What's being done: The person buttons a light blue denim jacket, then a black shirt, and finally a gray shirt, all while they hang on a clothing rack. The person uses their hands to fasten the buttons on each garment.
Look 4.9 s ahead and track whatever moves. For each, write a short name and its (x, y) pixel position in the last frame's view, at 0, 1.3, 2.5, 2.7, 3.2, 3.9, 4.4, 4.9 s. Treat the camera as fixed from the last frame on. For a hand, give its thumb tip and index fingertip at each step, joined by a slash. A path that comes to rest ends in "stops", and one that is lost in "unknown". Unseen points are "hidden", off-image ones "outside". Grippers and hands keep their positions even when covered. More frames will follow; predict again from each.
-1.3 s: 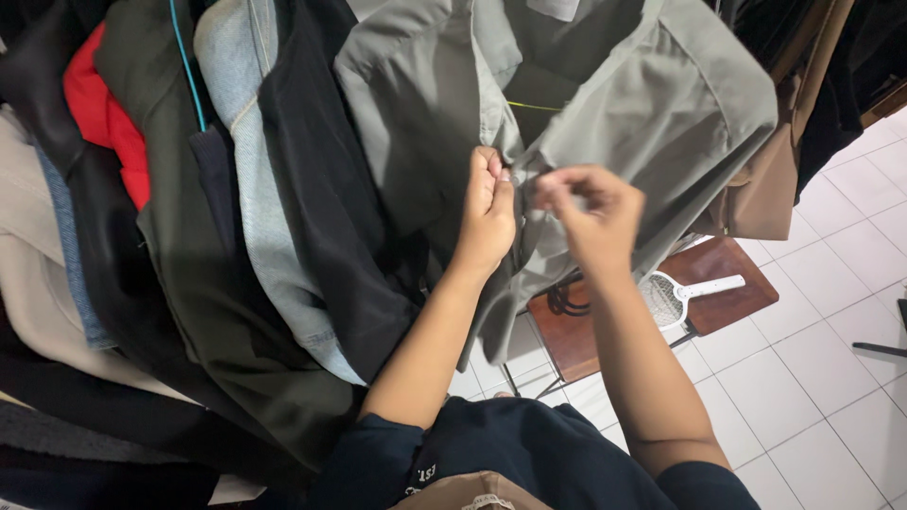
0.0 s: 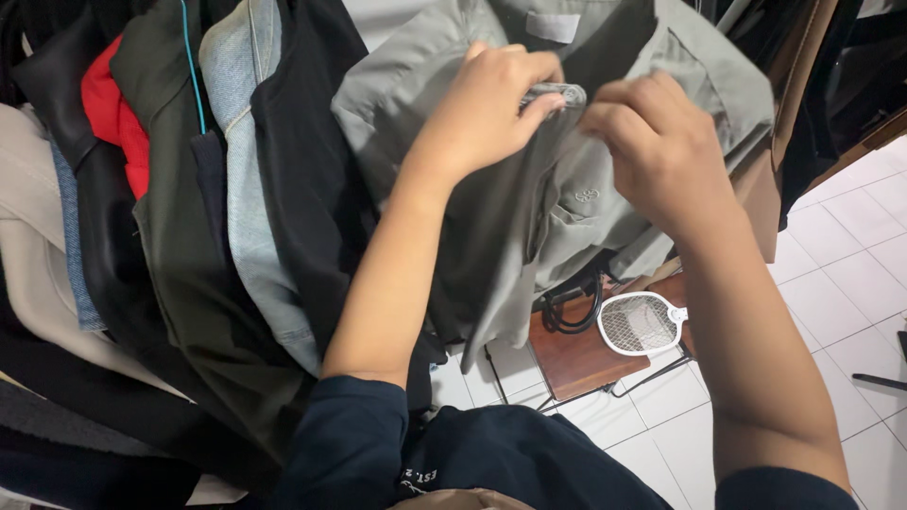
left hand: (556, 100)/(546, 88) (556, 115)/(550, 104) (548, 97)/(537, 91) (551, 99)/(531, 101) (556, 100)/(525, 114) (554, 105)/(545, 86) (553, 94)/(551, 70) (544, 95)/(535, 75)
right hand: (607, 128)/(597, 123) (582, 100)/(584, 91) (586, 120)/(591, 116) (575, 135)/(584, 125) (567, 121)/(578, 113) (572, 95)/(576, 79) (587, 77)/(584, 70) (570, 81)/(574, 79)

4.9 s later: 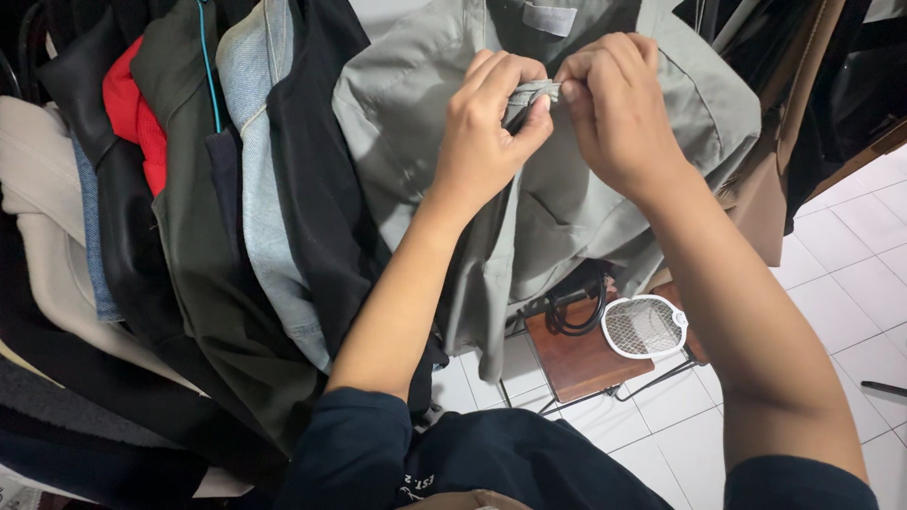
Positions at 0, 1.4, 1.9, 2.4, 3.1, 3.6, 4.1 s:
gray button-up shirt: (548, 170) (539, 173) (537, 173) (549, 161) (543, 164) (376, 109) (306, 201)
left hand: (545, 102)/(536, 81) (522, 121)/(524, 107) (493, 143)/(467, 99) (414, 37)/outside (418, 79)/(404, 68) (438, 260)/(378, 201) (405, 388)/(390, 372)
right hand: (572, 87)/(575, 86) (550, 115)/(556, 112) (620, 105)/(650, 58) (661, 108)/(676, 101) (638, 131)/(659, 88) (391, 195)/(374, 128) (313, 355)/(305, 289)

